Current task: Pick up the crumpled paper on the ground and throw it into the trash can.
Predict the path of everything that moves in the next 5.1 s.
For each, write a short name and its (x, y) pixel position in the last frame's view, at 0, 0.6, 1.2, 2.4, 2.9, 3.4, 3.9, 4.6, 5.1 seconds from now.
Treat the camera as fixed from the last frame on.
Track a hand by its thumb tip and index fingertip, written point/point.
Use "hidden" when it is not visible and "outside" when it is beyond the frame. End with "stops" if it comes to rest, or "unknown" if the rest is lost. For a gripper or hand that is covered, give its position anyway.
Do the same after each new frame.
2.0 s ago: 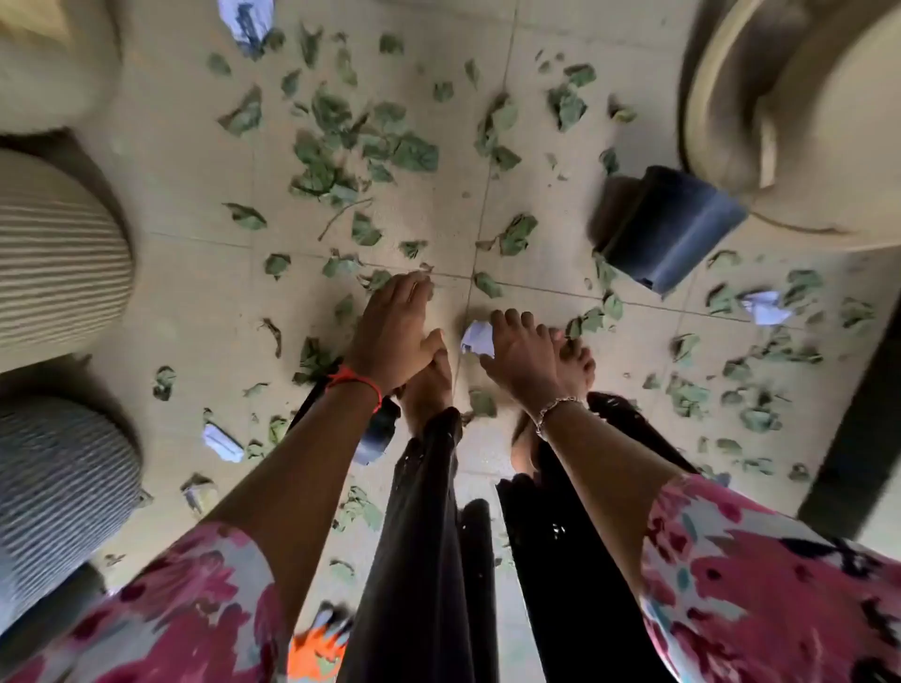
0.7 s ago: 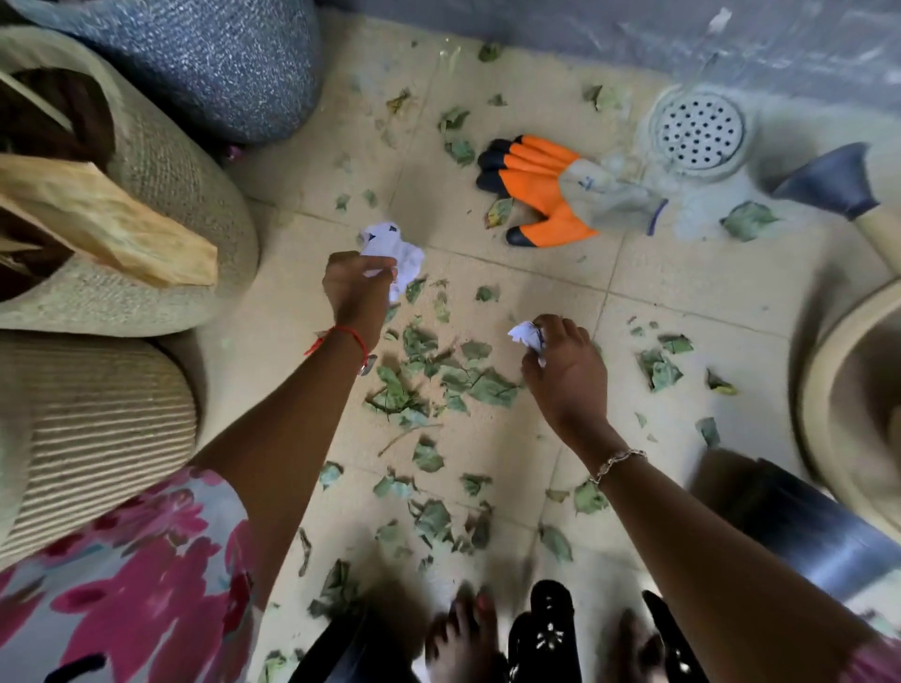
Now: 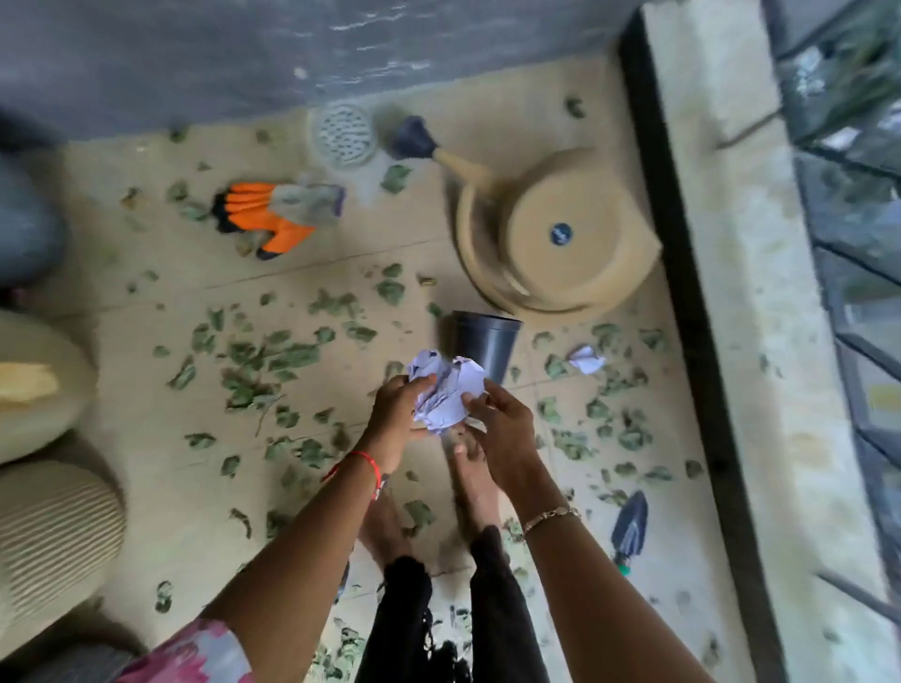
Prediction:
large crumpled white paper: (446, 390) (581, 405) (571, 398) outside outside (498, 671) (432, 632) hidden hidden
left hand: (440, 384)/(440, 390) (569, 421)/(549, 402) (554, 417)/(537, 395) outside/(509, 668) (500, 652)/(491, 616) (483, 637)/(468, 604) (429, 613)/(412, 581) outside unknown
right hand: (464, 403)/(462, 396) (594, 420)/(591, 399) (608, 388)/(595, 381) outside (578, 626)/(572, 603) (559, 606)/(556, 588) (471, 536)/(473, 524) outside unknown

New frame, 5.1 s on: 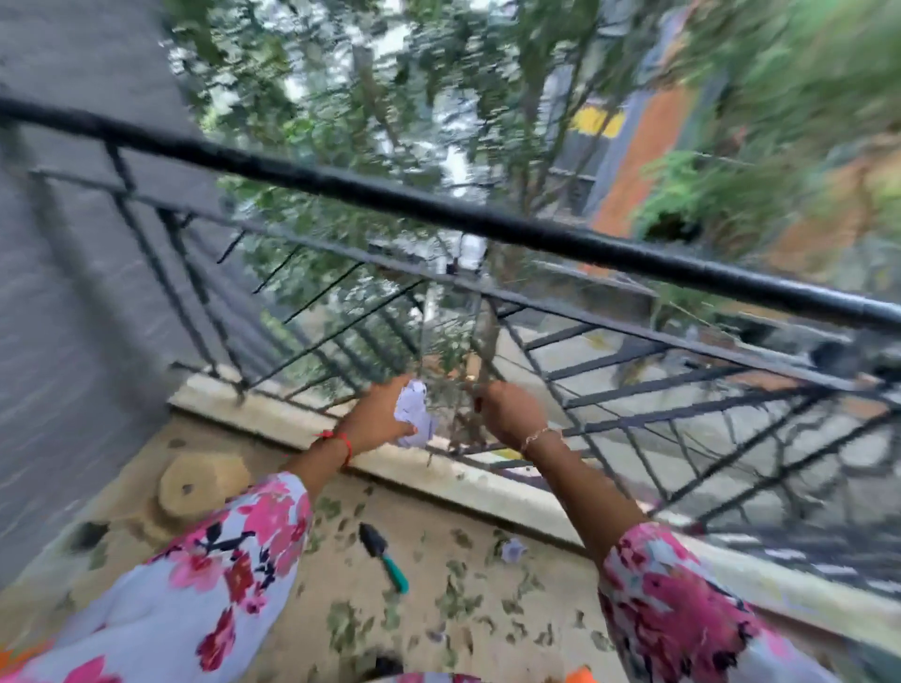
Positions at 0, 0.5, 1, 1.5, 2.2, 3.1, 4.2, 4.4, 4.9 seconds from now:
large crumpled white paper: (412, 413) (681, 518) outside hidden hidden hidden hidden hidden hidden
left hand: (412, 428)/(409, 385) (676, 512)/(693, 491) outside unknown
right hand: (485, 408)/(475, 403) (796, 626)/(801, 626) outside unknown

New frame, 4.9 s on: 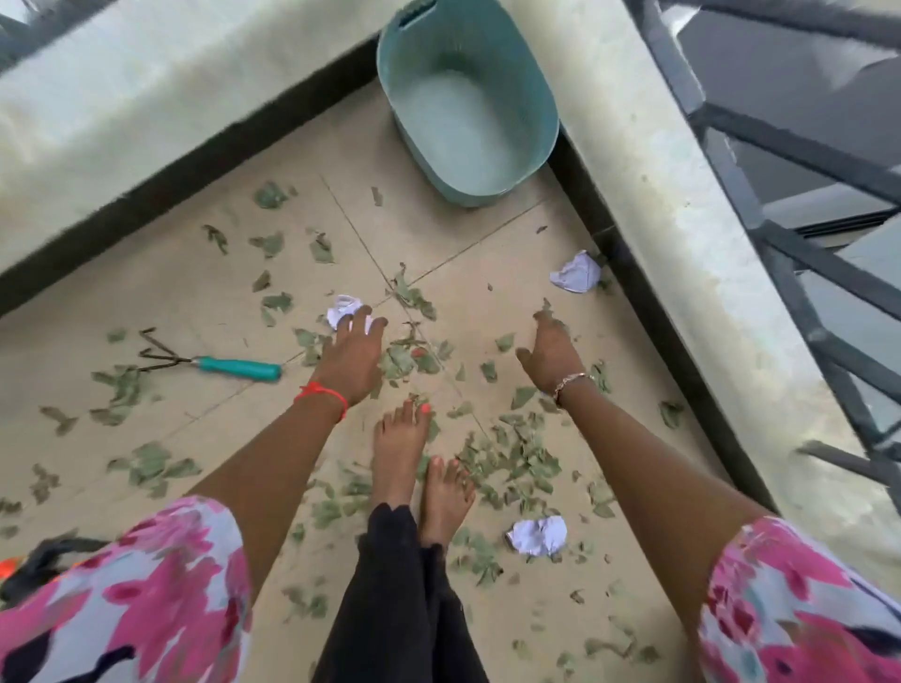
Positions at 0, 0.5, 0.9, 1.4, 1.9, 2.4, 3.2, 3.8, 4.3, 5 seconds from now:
crumpled white paper: (346, 313) (367, 332) (435, 336) (765, 577) outside hidden hidden hidden hidden hidden
crumpled white paper: (576, 273) (583, 281) (574, 330) (854, 678) outside hidden hidden hidden hidden hidden
crumpled white paper: (538, 535) (538, 535) (538, 535) (538, 535) (538, 535) (538, 535) (528, 525) (550, 535) (604, 672) outside
small blue wrapper: (553, 388) (553, 388) (553, 388) (553, 388) (553, 388) (553, 388) (553, 388) (553, 415) hidden hidden
left hand: (368, 365)/(379, 317) (347, 338)/(358, 309) (435, 356)/(431, 333) (762, 601)/(767, 571) outside (598, 635)/(609, 601) (533, 410)/(548, 378) (549, 431)/(546, 416) (603, 616)/(606, 610) outside
right hand: (522, 350)/(538, 317) (553, 294)/(561, 276) (582, 354)/(582, 327) outside/(848, 667) outside outside (538, 534)/(553, 512) (562, 545)/(575, 520) outside/(630, 648) outside

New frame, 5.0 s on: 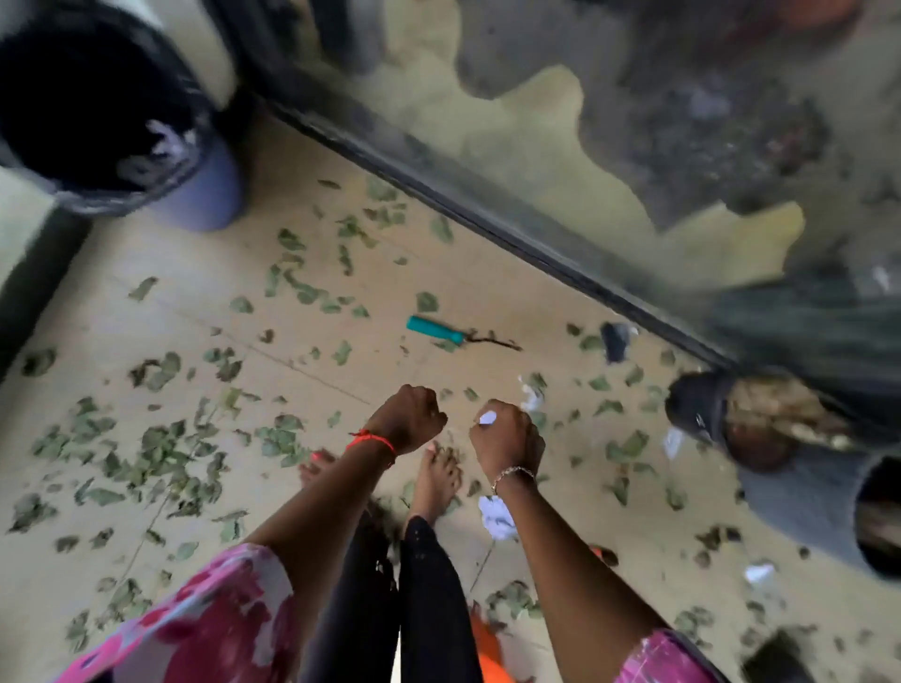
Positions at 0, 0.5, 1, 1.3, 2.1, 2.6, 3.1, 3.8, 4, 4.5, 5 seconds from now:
crumpled white paper: (487, 418) (576, 474) (564, 478) (605, 453) (547, 94) (57, 79) outside (208, 178) (208, 178) (208, 178) hidden
small white scrap: (531, 396) (531, 396) (576, 397) (622, 399) hidden hidden hidden hidden hidden hidden hidden
left hand: (437, 413)/(431, 414) (549, 434)/(562, 410) (543, 399)/(546, 392) (670, 414)/(639, 416) unknown
right hand: (487, 431)/(476, 420) (624, 487)/(603, 481) (612, 496)/(596, 485) (695, 507)/(701, 504) unknown

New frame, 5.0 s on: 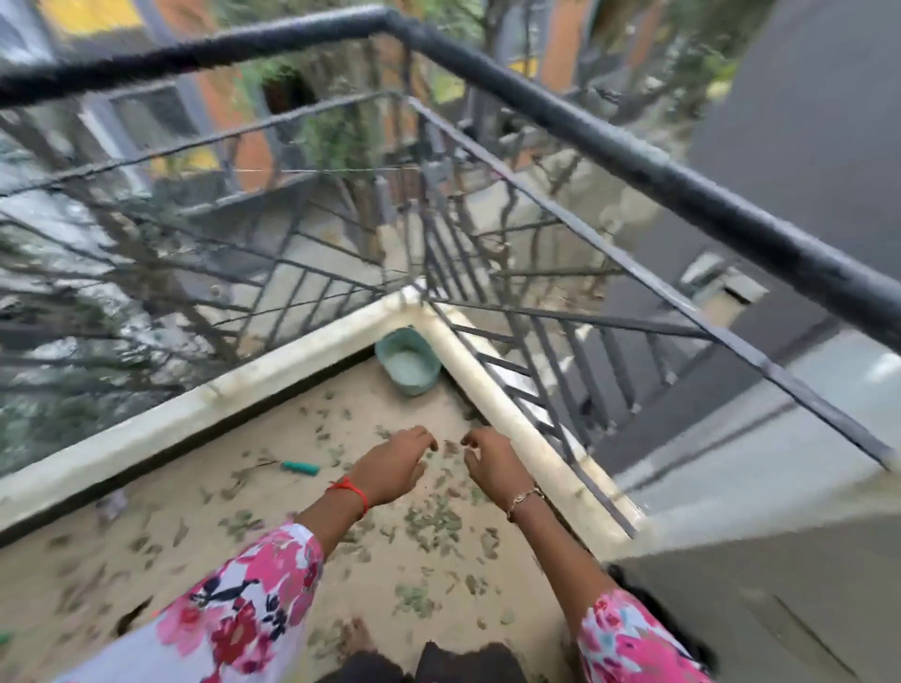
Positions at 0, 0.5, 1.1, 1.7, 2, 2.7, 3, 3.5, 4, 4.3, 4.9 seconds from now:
left hand: (423, 456)/(433, 440) (86, 522)/(94, 493) outside outside outside (83, 623)/(83, 614) (86, 627)/(84, 618) (63, 630)/(47, 640) (50, 622)/(55, 629) (35, 629)/(40, 631) outside
right hand: (469, 448)/(465, 441) (215, 466)/(214, 462) (114, 428)/(114, 434) outside outside (122, 511)/(99, 522) (113, 506)/(106, 519) (106, 523)/(98, 531) (84, 534)/(76, 542) (51, 549)/(39, 560) (67, 615)/(60, 630)

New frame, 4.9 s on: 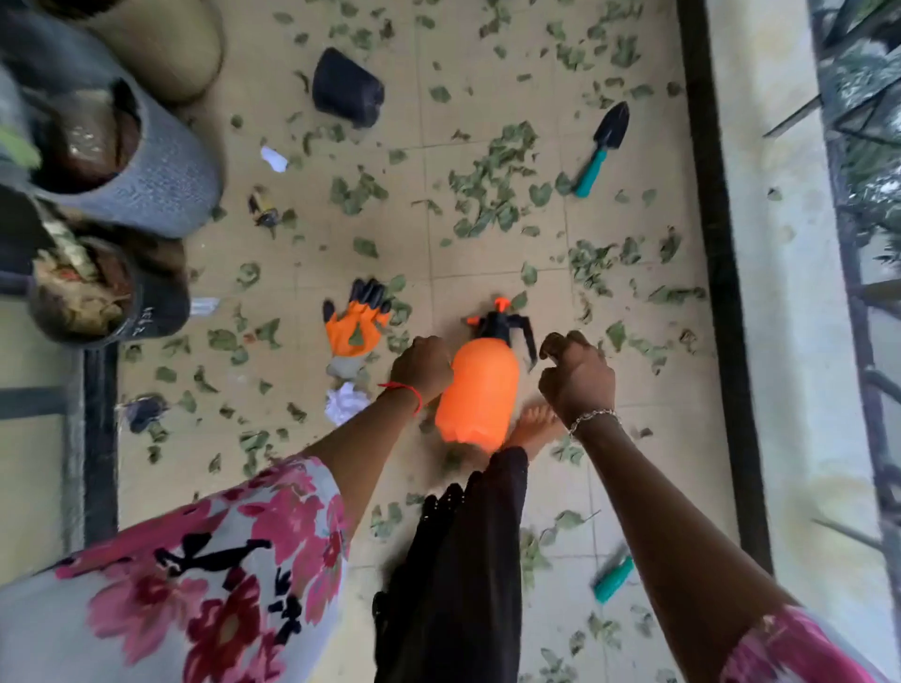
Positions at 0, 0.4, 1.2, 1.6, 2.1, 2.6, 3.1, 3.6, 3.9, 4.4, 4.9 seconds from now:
crumpled lavender-white paper: hidden hidden hidden hidden (253, 394) (247, 343) (247, 361) hidden hidden hidden hidden
dark crumpled wrapper: (144, 411) (144, 411) (144, 411) (144, 411) (150, 404) (168, 410) (186, 388) (233, 368) (233, 366) (204, 293) hidden
crumpled printed paper ball: (346, 406) (346, 406) (346, 406) (346, 406) (346, 406) (346, 406) (346, 406) (346, 399) (354, 397) (308, 344) (371, 239)
left hand: (441, 357)/(439, 357) (263, 485)/(244, 492) (105, 451)/(122, 445) (130, 428)/(143, 413) (138, 423)/(137, 402) (142, 411)/(140, 406) (167, 385)/(164, 392) (232, 363)/(230, 374) (230, 361)/(232, 372) (198, 290)/(189, 301) (252, 207)/(251, 222)
right hand: (557, 373)/(542, 353) (391, 501)/(393, 489) (263, 453)/(270, 432) (294, 419)/(293, 398) (246, 391)/(253, 390) (232, 339)/(246, 333) (236, 368)/(232, 364) (325, 398)/(349, 405) (337, 399)/(353, 399) (304, 328)/(308, 341) (368, 191)/(384, 233)

